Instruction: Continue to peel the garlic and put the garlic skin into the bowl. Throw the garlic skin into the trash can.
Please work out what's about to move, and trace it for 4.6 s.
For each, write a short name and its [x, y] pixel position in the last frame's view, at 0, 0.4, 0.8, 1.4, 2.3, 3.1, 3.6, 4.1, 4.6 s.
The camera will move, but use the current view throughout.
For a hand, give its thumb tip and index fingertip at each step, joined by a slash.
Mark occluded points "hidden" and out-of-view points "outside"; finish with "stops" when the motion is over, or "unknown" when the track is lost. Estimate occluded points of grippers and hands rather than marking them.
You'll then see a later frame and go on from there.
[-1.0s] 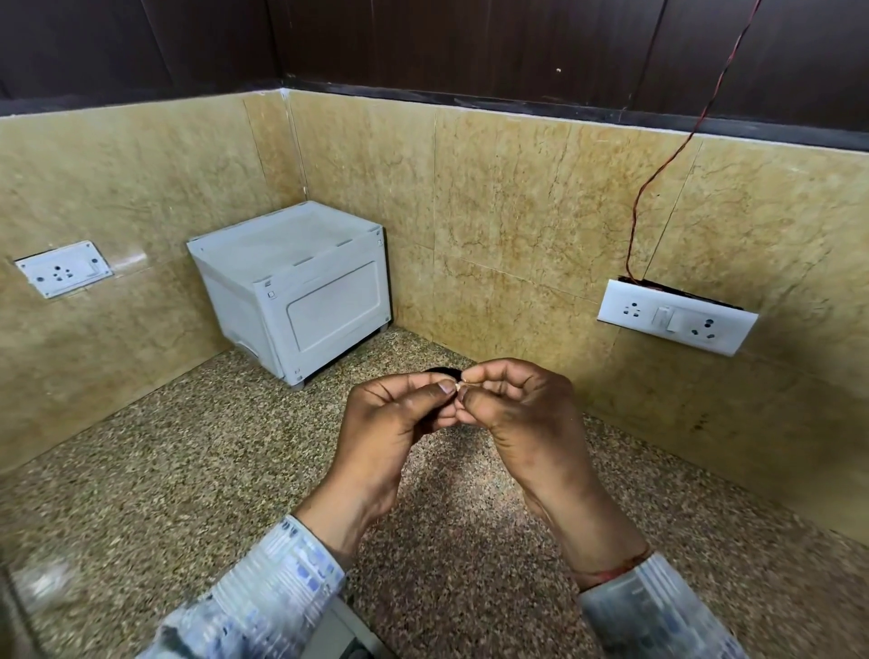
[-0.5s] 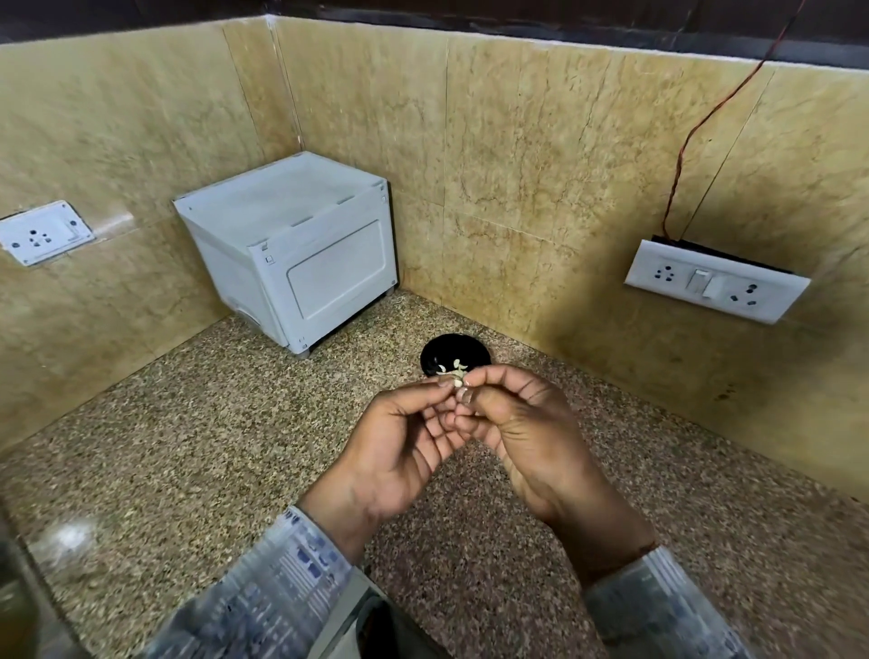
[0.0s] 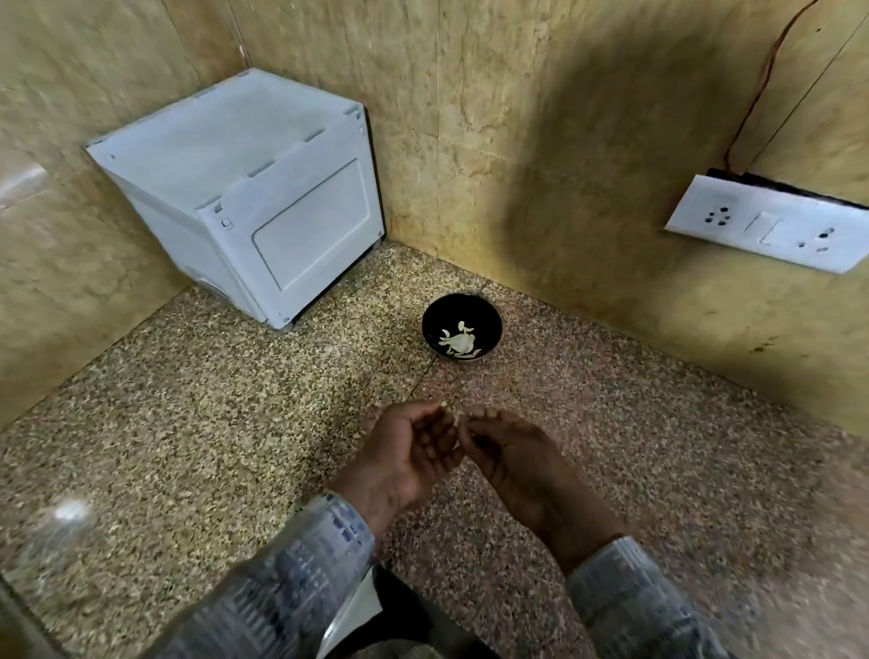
garlic skin scrap: [470, 437] [454, 444] [443, 448] [421, 439] [329, 658] outside outside hidden hidden
left hand: [445, 408]/[450, 417] [427, 407]/[433, 409] [417, 411]/[422, 415] [371, 417]/[374, 422] [325, 619]/[340, 614] outside outside outside outside
right hand: [469, 425]/[467, 412] [448, 440]/[445, 429] [457, 453]/[455, 442] [428, 447]/[424, 437] outside outside outside outside outside

